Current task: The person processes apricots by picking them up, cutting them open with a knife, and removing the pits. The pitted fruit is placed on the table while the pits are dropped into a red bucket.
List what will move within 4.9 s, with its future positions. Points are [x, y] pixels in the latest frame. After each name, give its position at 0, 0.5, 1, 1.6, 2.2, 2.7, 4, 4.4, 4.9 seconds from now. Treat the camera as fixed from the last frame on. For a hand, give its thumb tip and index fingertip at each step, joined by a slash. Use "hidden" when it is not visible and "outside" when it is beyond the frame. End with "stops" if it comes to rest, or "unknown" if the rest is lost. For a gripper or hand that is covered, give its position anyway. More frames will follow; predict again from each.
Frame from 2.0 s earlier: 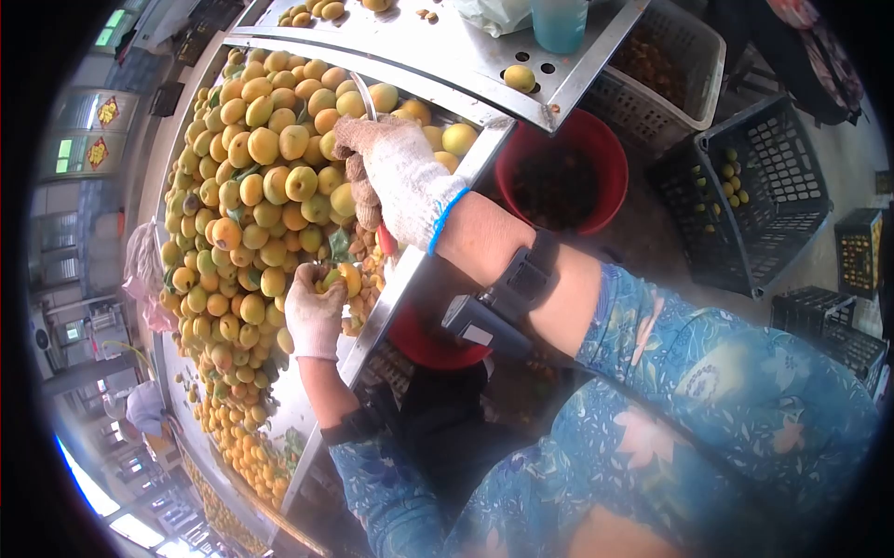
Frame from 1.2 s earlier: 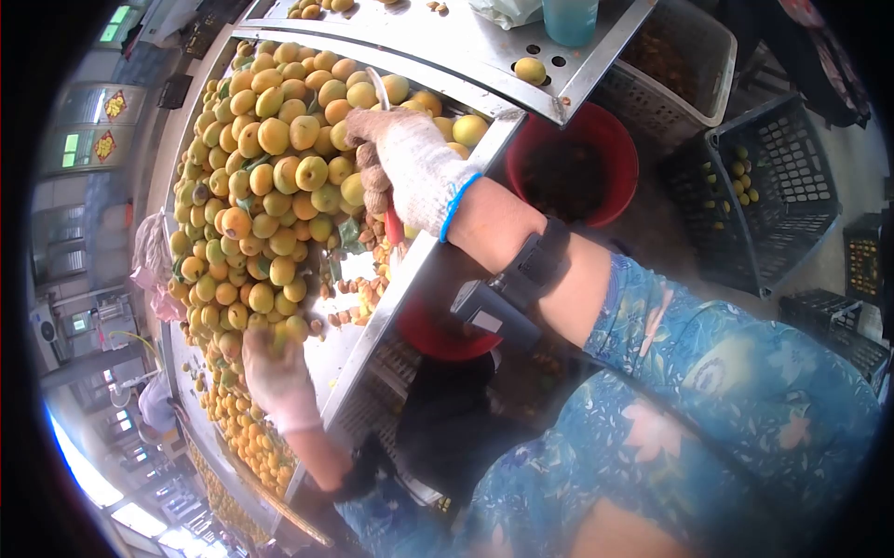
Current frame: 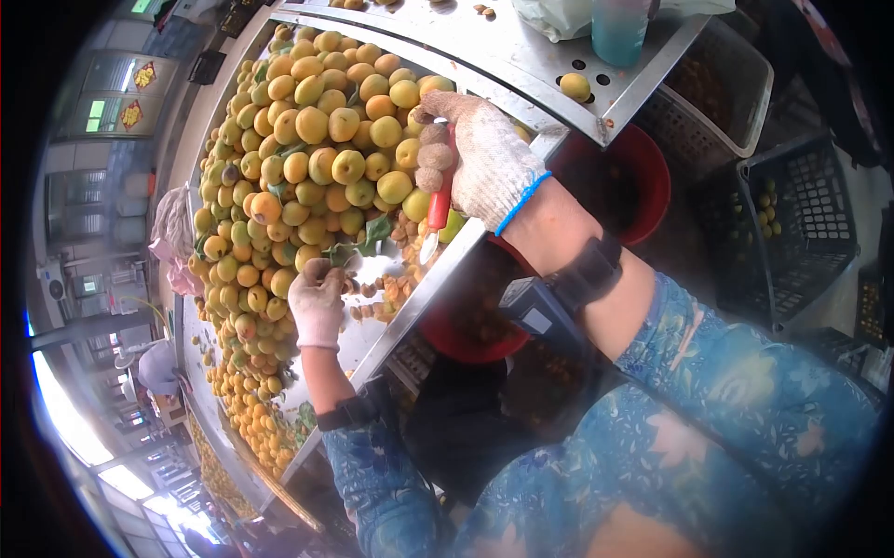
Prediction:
curved knife with red handle: [447, 160] [446, 165] [419, 198] hidden hidden [434, 172] [391, 218] [345, 278] [348, 285]
bunch of green leaves: [372, 234] [392, 229] [312, 226] [686, 198] [686, 198] hidden hidden hidden hidden
left hand: [337, 270]/[338, 269] [383, 240]/[375, 237] [310, 247]/[306, 232] [601, 172]/[642, 145] [614, 146]/[656, 120] [410, 263]/[414, 254] [324, 316]/[316, 317] [290, 345]/[293, 295] [301, 313]/[323, 279]
right hand: [424, 96]/[424, 117] [431, 94]/[430, 114] [402, 127]/[399, 147] [381, 198]/[380, 228] [386, 173]/[390, 193] [405, 128]/[409, 141] [355, 199]/[366, 213] [340, 299]/[317, 267] [331, 313]/[336, 286]

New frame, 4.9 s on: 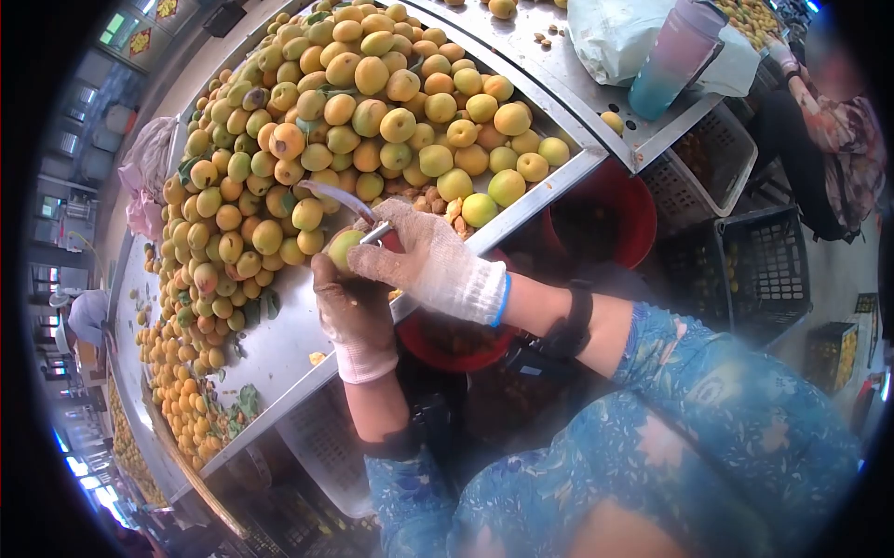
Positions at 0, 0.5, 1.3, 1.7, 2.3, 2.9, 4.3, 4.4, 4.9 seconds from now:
curved knife with red handle: [386, 233] [386, 235] [384, 244] [386, 246] [383, 265] [383, 256] [384, 272] stops
yellow-green apricot: [348, 251] [347, 263] [355, 268] [354, 270] [357, 282] [327, 261] [336, 256] [343, 255] [360, 258]
left hand: [314, 254]/[349, 224] [332, 252]/[342, 232] [307, 263]/[349, 238] [304, 264]/[348, 239] [310, 268]/[350, 255] [287, 266]/[324, 234] [315, 263]/[342, 234] [324, 257]/[350, 234] [330, 250]/[360, 237]
right hand: [359, 259]/[367, 233] [376, 252]/[374, 226] [387, 264]/[372, 226] [382, 266]/[370, 226] [389, 280]/[379, 246] [379, 276]/[385, 205] [382, 287]/[382, 227] [385, 288]/[385, 227] [396, 286]/[390, 224]

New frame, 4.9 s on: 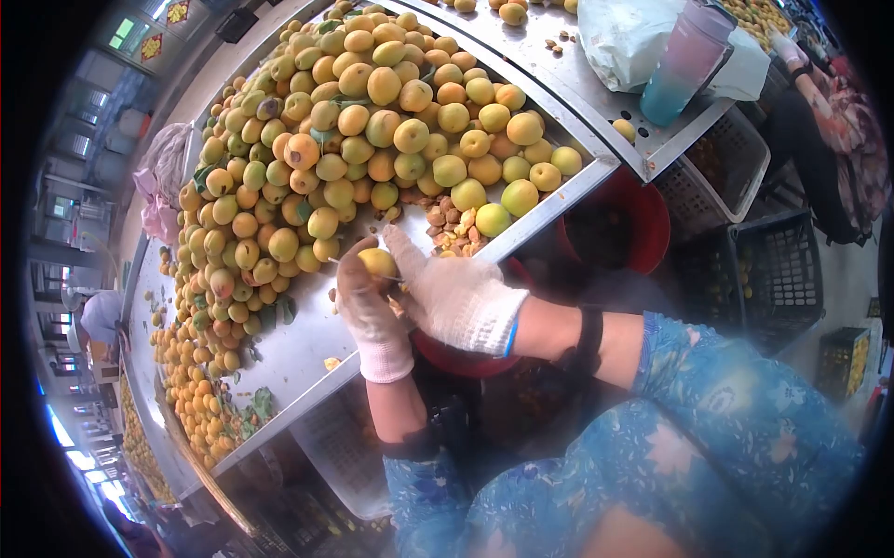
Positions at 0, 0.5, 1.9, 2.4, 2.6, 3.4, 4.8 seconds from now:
curved knife with red handle: [402, 283] hidden [505, 161] [474, 193] [478, 167] [395, 236] [500, 165]
yellow-green apricot: [374, 268] [397, 268] [424, 295] [456, 307] [459, 310] [384, 288] hidden
left hand: [345, 261]/[375, 247] [416, 262]/[394, 242] [415, 270]/[419, 254] [473, 286]/[435, 247] [435, 267]/[445, 256] [352, 253]/[377, 243] [339, 259]/[328, 265]
right hand: [410, 296]/[404, 234] [419, 281]/[418, 253] [496, 87]/[452, 140] [422, 175]/[407, 204] [444, 136]/[430, 188] [373, 264]/[365, 241] [485, 126]/[485, 135]

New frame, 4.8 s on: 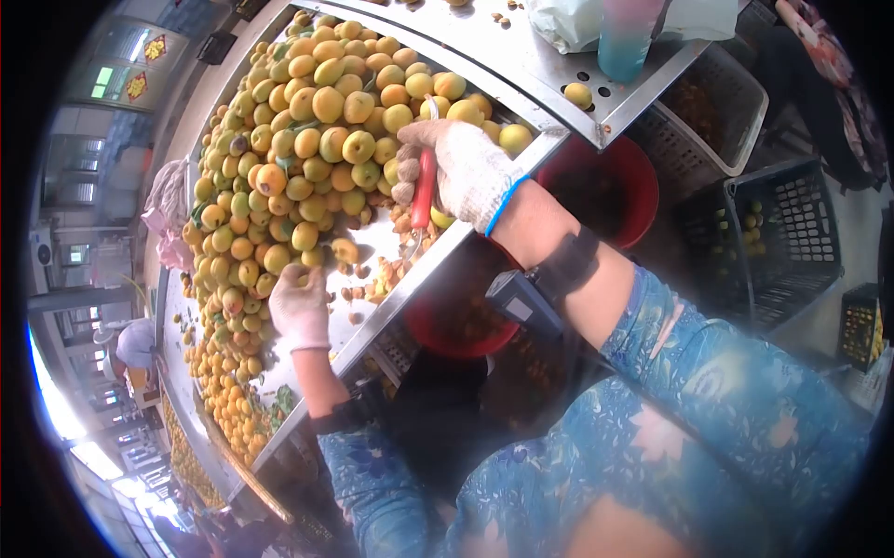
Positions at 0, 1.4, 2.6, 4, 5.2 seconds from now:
curved knife with red handle: [427, 165] [375, 204] [341, 282] [347, 297] [359, 289]
yellow-green apricot: hidden [309, 259] [333, 291] [309, 294] [329, 281]
left hand: [317, 268]/[310, 274] [323, 259]/[299, 261] [288, 289]/[326, 257] [279, 310]/[307, 264] [295, 286]/[342, 273]
right hand: [405, 131]/[407, 140] [357, 191]/[352, 193] [347, 298]/[324, 247] [340, 314]/[339, 253] [354, 302]/[356, 247]

